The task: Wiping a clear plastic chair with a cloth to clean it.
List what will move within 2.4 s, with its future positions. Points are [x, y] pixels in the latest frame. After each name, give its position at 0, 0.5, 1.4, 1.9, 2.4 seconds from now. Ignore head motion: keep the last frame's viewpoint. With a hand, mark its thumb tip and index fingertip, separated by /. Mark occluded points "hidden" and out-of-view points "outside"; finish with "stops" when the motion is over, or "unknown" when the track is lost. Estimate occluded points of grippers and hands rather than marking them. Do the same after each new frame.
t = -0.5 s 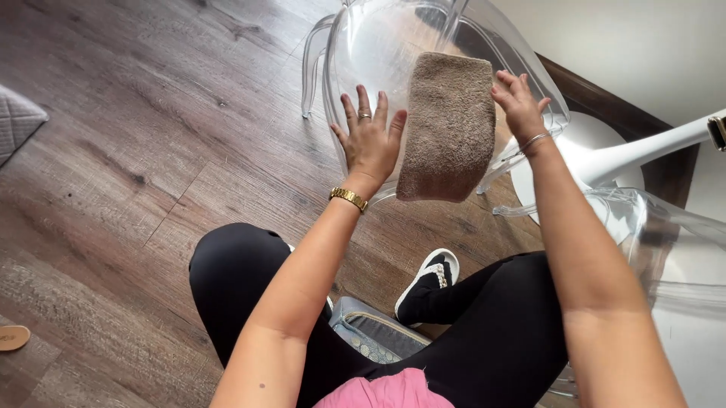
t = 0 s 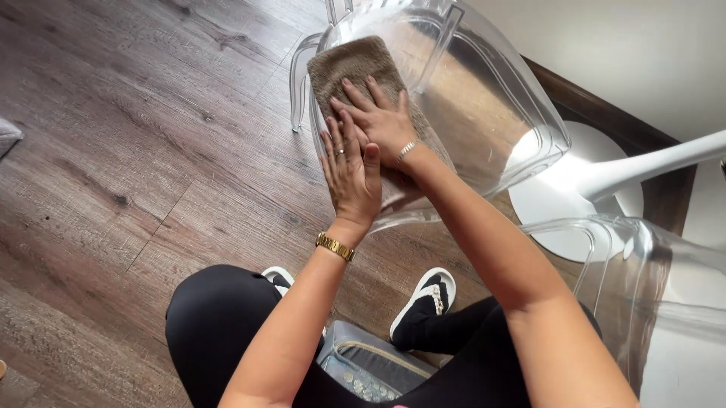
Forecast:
brown folded cloth: [374, 113] [466, 55] [484, 163] [490, 180] [452, 203]
left hand: [377, 145]/[348, 114] [391, 149]/[368, 121] stops
right hand: [344, 127]/[329, 100] [421, 39]/[446, 15] [449, 154]/[478, 136] [498, 158]/[531, 160] [439, 185]/[483, 180]

